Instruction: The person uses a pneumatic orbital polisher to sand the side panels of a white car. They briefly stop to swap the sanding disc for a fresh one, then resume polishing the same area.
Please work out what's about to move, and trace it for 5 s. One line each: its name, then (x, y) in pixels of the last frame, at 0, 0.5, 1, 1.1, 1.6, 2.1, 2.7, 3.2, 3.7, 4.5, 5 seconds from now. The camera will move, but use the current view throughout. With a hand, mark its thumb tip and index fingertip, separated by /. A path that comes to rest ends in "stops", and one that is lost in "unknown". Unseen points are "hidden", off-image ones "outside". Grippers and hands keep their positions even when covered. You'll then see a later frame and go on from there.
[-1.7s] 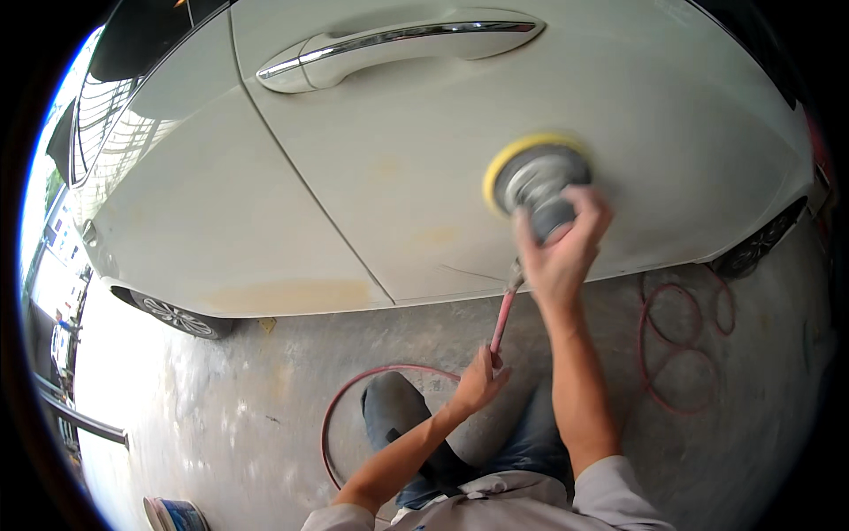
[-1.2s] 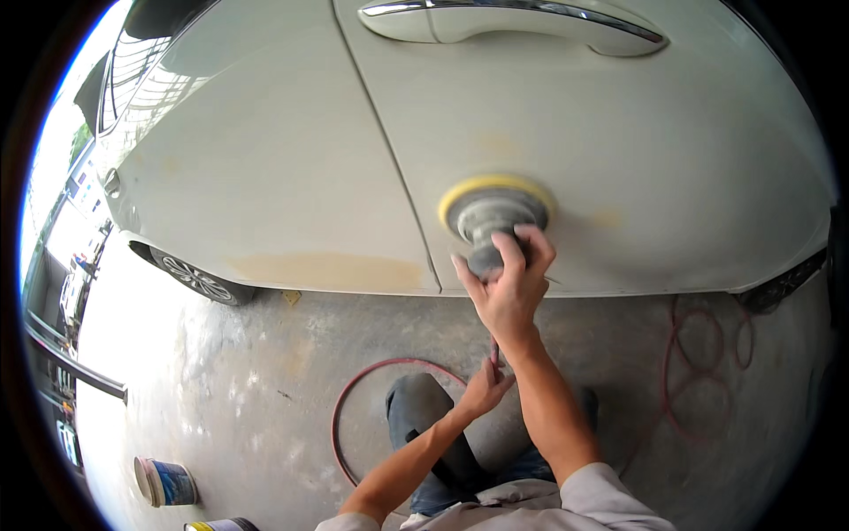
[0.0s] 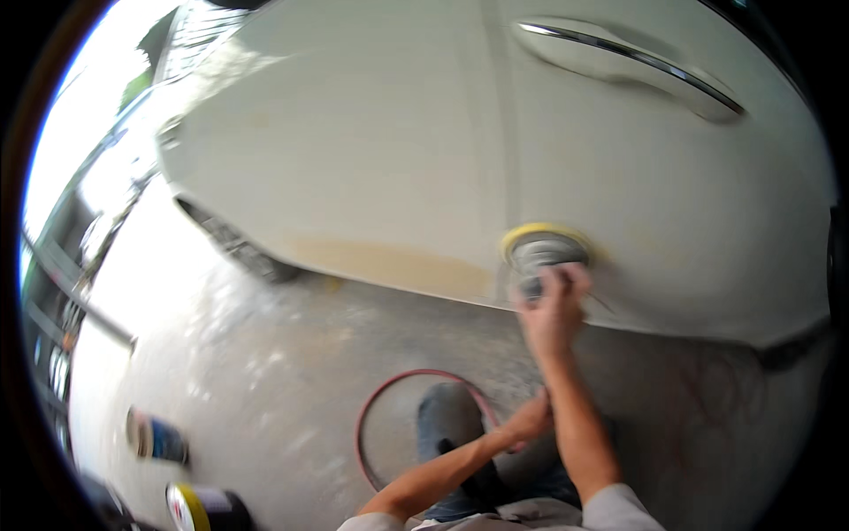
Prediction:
pneumatic orbital sander with yellow pad: (544, 259) (586, 239) (676, 202) (672, 176) (700, 235) (710, 274) (672, 272) (687, 282) (645, 289) (613, 280) (595, 272)
red air hose: (418, 373) (428, 364) (589, 350) (595, 354) (584, 360) (573, 363) (566, 376) (571, 378) (548, 388) (521, 385) (513, 364)
left hand: (558, 412)/(552, 394) (557, 409)/(552, 388) (581, 411)/(573, 388) (596, 408)/(589, 384) (573, 419)/(567, 402) (555, 419)/(548, 403) (550, 433)/(542, 414) (554, 436)/(548, 414) (543, 433)/(533, 413) (520, 426)/(509, 409) (507, 420)/(491, 408)
right hand: (523, 292)/(547, 267) (553, 282)/(591, 260) (644, 235)/(693, 221) (641, 216)/(688, 193) (675, 257)/(712, 253) (692, 282)/(719, 289) (648, 290)/(685, 288) (668, 298)/(700, 299) (622, 300)/(660, 298) (592, 298)/(622, 299) (575, 286)/(610, 290)

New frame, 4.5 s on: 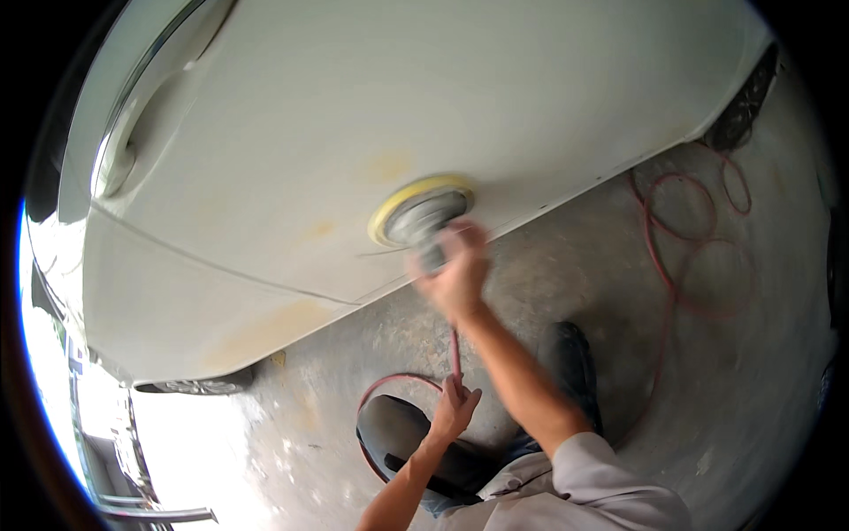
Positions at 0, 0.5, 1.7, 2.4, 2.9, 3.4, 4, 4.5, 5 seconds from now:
pneumatic orbital sander with yellow pad: (424, 218) (398, 227) (336, 273) (457, 302) (457, 289) (407, 272) (409, 262) (332, 308) (346, 302)
red air hose: (455, 353) (428, 343) (373, 393) (537, 432) (512, 412) (455, 400) (407, 391) (331, 432) (346, 421)
white car front door: (391, 106) (391, 106) (391, 106) (391, 106) (338, 140) (322, 171) (325, 154) (342, 159) (353, 166)
left hand: (479, 393)/(462, 381) (456, 399)/(438, 394) (477, 388)/(483, 373) unknown
right hand: (419, 252)/(447, 231) (395, 252)/(422, 235) (351, 305)/(334, 293) (465, 320)/(479, 284) (463, 306)/(481, 274) (412, 294)/(445, 266) (416, 286)/(458, 261) (332, 319)/(339, 303) (349, 322)/(353, 305)

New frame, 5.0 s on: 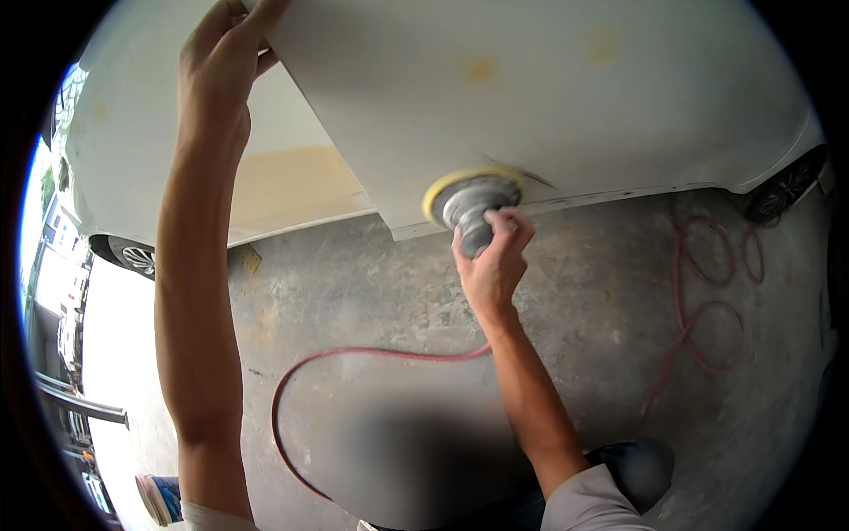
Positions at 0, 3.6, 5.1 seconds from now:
pneumatic orbital sander with yellow pad: (474, 203) (481, 201) (478, 171)
red air hose: (398, 353) (369, 300) (398, 273)
white car front door: (544, 80) (534, 108) (510, 117)
left hand: outside/(269, 25) (364, 23)/(349, 28) (322, 29)/(314, 21)
right hand: (456, 230)/(490, 208) (466, 219)/(503, 213) (455, 192)/(497, 190)

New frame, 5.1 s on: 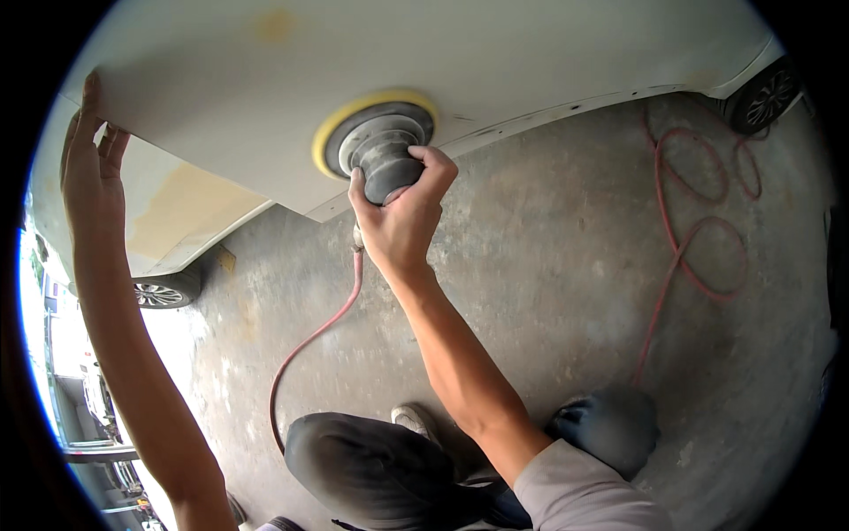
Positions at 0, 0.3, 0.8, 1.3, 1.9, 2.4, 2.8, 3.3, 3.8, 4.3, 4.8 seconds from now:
pneumatic orbital sander with yellow pad: (379, 143) (425, 147) (367, 175) (446, 141) (341, 186) (460, 154) (506, 131) (545, 108) (528, 85) (555, 75) (415, 114)
red air hose: (325, 327) (320, 316) (296, 327) (341, 308) (280, 327) (333, 287) (406, 268) (441, 274) (385, 288) (391, 280) (338, 299)
white car front door: (398, 53) (393, 49) (381, 54) (366, 48) (371, 59) (360, 23) (355, 8) (352, 8) (345, 39) (365, 26) (372, 17)
left hand: (96, 93)/(105, 82) (93, 88)/(109, 82) (97, 90)/(106, 83) (89, 99)/(102, 87) (105, 89)/(108, 69) (84, 124)/(84, 102) (67, 132)/(81, 117) (70, 123)/(89, 112) (81, 100)/(100, 98) (89, 93)/(107, 93) (89, 95)/(107, 96)
right hand: (359, 185)/(415, 159) (413, 166)/(466, 156) (354, 199)/(406, 183) (437, 157)/(485, 151) (327, 215)/(369, 196) (460, 163)/(483, 172) (510, 136)/(531, 150) (543, 116)/(572, 127) (526, 95)/(566, 108) (543, 75)/(581, 94) (390, 164)/(448, 137)

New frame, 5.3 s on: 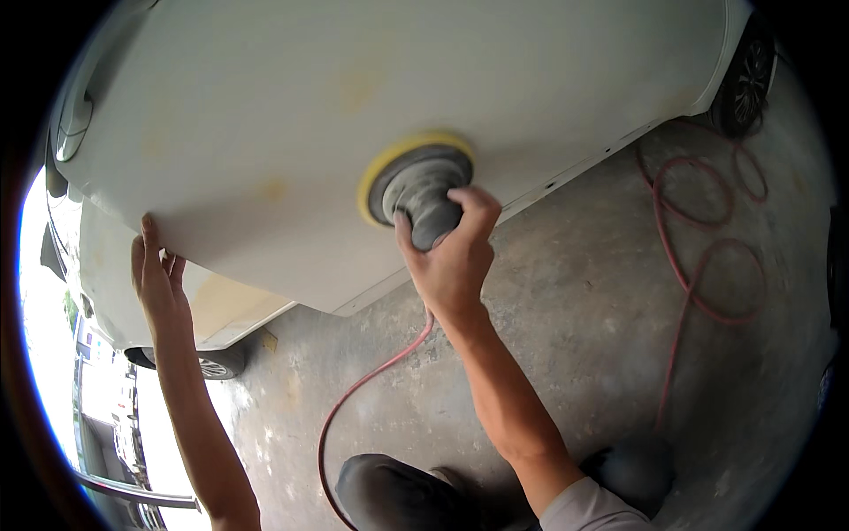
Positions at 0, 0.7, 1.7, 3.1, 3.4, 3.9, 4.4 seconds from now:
pneumatic orbital sander with yellow pad: (421, 187) (435, 202) (512, 197) (474, 141) (511, 149) (547, 140) (485, 127)
red air hose: (378, 368) (413, 365) (376, 364) (674, 236) (389, 346) (680, 241) (365, 336)
white car front door: (365, 106) (405, 78) (390, 85) stops
left hand: (147, 223)/(158, 219) (141, 238)/(147, 231) (455, 303)/(436, 296) (483, 269)/(462, 239) (486, 274)/(465, 253) (500, 261)/(478, 236) (473, 250)/(453, 231)
right hand: (405, 228)/(458, 200) (413, 230)/(459, 205) (508, 209)/(542, 208) (454, 181)/(499, 154) (496, 171)/(539, 157) (538, 153)/(567, 158) (467, 146)/(519, 130)

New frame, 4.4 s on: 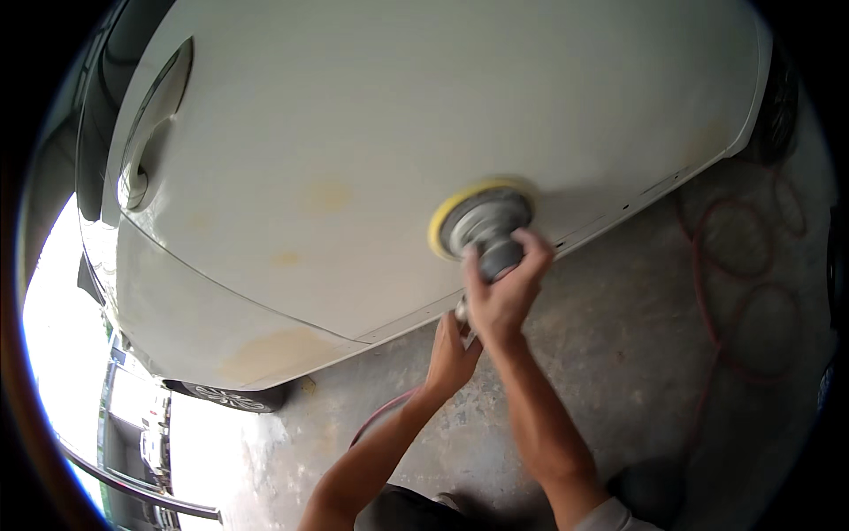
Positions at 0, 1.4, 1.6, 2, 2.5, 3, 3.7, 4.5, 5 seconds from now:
pneumatic orbital sander with yellow pad: (486, 227) (343, 133) (315, 98) (265, 137) (387, 46) (276, 107) (216, 281) (202, 270) (311, 179)
red air hose: (382, 409) (340, 423) (331, 427) (340, 411) (344, 402) (318, 410) (307, 411) (316, 417) (349, 406)
left hand: (487, 331)/(469, 312) (536, 286)/(496, 269) (526, 275)/(487, 255) (511, 263)/(497, 239) (526, 253)/(488, 223) (464, 288)/(425, 253) (371, 349)/(374, 340) (384, 327)/(380, 318) (494, 305)/(471, 287)
right hand: (469, 247)/(521, 227) (343, 163)/(357, 95) (328, 151)/(342, 83) (287, 178)/(262, 121) (382, 58)/(432, 5) (273, 125)/(285, 63) (232, 322)/(204, 301) (228, 316)/(198, 299) (325, 207)/(316, 158)

